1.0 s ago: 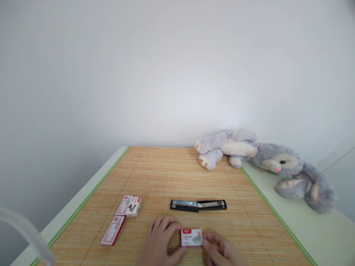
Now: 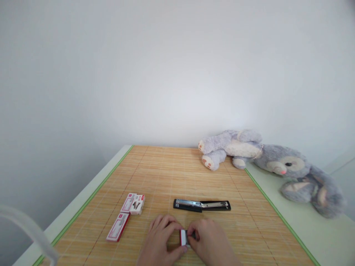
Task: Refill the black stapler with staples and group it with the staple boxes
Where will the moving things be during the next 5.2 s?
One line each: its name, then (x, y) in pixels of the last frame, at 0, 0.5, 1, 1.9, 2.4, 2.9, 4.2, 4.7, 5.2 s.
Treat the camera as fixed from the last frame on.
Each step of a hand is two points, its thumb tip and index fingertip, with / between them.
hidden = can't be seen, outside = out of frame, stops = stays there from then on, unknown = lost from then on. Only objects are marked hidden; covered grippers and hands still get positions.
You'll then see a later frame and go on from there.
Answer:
black stapler: (201, 205) (201, 205) (201, 205) (201, 205) (210, 217) (210, 218) (210, 218) (211, 219) (207, 220)
red and white staple box with staples picture: (185, 237) (191, 236) (199, 236) (198, 240) stops
strip of metal staples: hidden (197, 234) (199, 236) (202, 238) (198, 219) (197, 219) hidden hidden hidden
left hand: (183, 249)/(185, 234) (183, 249)/(185, 233) (182, 248)/(184, 234) (178, 217)/(177, 204) (186, 229)/(187, 218) stops
right hand: (193, 237)/(188, 239) (200, 237)/(203, 239) (214, 243)/(212, 233) (202, 247)/(193, 235) (201, 223)/(197, 222) (202, 221)/(198, 221) (199, 230)/(194, 222) (235, 218)/(236, 200) (219, 216)/(218, 210)

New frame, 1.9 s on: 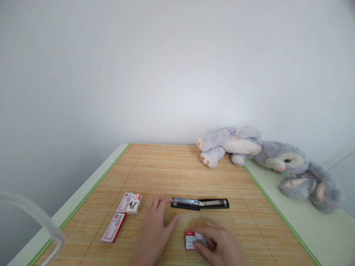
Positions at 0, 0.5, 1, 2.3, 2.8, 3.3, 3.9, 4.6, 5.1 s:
black stapler: (200, 204) (208, 215) (208, 217) (208, 217) (209, 217) (205, 219) (189, 218) (205, 209) (209, 211)
strip of metal staples: (200, 237) (196, 218) (195, 218) hidden hidden hidden hidden hidden hidden
left hand: (175, 216)/(175, 202) (184, 228)/(185, 217) (185, 231)/(186, 217) (184, 230)/(186, 216) (184, 230)/(187, 217) (184, 231)/(186, 217) (186, 230)/(187, 217) (180, 222)/(184, 207) (190, 250)/(193, 215)
right hand: (199, 246)/(191, 234) (199, 222)/(195, 221) (199, 220)/(196, 220) (196, 229)/(192, 221) (234, 216)/(234, 198) (217, 215)/(216, 209) (192, 225)/(191, 220) (205, 211)/(211, 214) (205, 210)/(209, 216)

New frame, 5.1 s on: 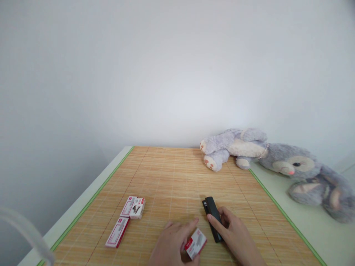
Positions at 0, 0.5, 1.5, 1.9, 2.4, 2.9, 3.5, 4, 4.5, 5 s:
black stapler: (214, 217) (210, 221) (202, 221) stops
red and white staple box with staples picture: (195, 243) (187, 232) (192, 229) (192, 229) (192, 229) hidden hidden hidden hidden hidden
red and white staple box with label: (118, 232) (118, 232) (118, 232) (119, 230) (160, 224) (190, 229) (192, 227) (192, 228) stops
left hand: (195, 259)/(198, 221) (188, 253)/(187, 216) (178, 229)/(173, 203) (125, 225)/(119, 214) (164, 220)/(158, 207) (188, 223)/(183, 210) (191, 235)/(193, 218) (192, 249)/(192, 212) (197, 257)/(192, 214) (130, 202)/(125, 199)
right hand: (210, 216)/(214, 222) (214, 247)/(209, 223) (208, 249)/(208, 215) (208, 246)/(210, 215) (209, 246)/(208, 216) (209, 247)/(204, 221) (208, 248)/(202, 223) (208, 247)/(202, 223) (208, 248)/(202, 222) (208, 249)/(204, 217)

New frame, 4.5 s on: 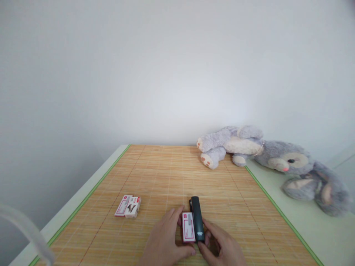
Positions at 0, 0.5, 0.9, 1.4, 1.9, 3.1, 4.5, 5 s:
black stapler: (197, 219) (197, 219) (197, 219) (197, 219) (197, 219) (197, 219) (205, 216) (256, 216)
red and white staple box with label: (123, 205) (124, 204) (127, 202) (188, 224) (189, 226) (188, 227) (196, 228) (248, 222)
small white box with staple remover picture: (133, 207) (133, 207) (133, 207) (133, 207) (133, 207) (174, 202) (194, 204) (239, 203)
left hand: (192, 254)/(187, 212) (125, 200)/(120, 198) (138, 200)/(128, 197) (191, 223)/(185, 211) (188, 219)/(186, 212) (173, 196)/(172, 193) (202, 224)/(188, 205) (256, 229)/(230, 202)
right hand: (203, 245)/(198, 219) (203, 245)/(200, 214) (203, 245)/(200, 215) (203, 244)/(199, 217) (201, 246)/(199, 217) (198, 247)/(198, 217) (210, 248)/(201, 222) (260, 242)/(249, 229)

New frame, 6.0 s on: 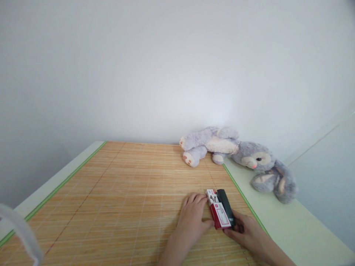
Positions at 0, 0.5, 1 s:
right hand: (226, 230)/(224, 224) (226, 230)/(226, 224) (229, 230)/(226, 211)

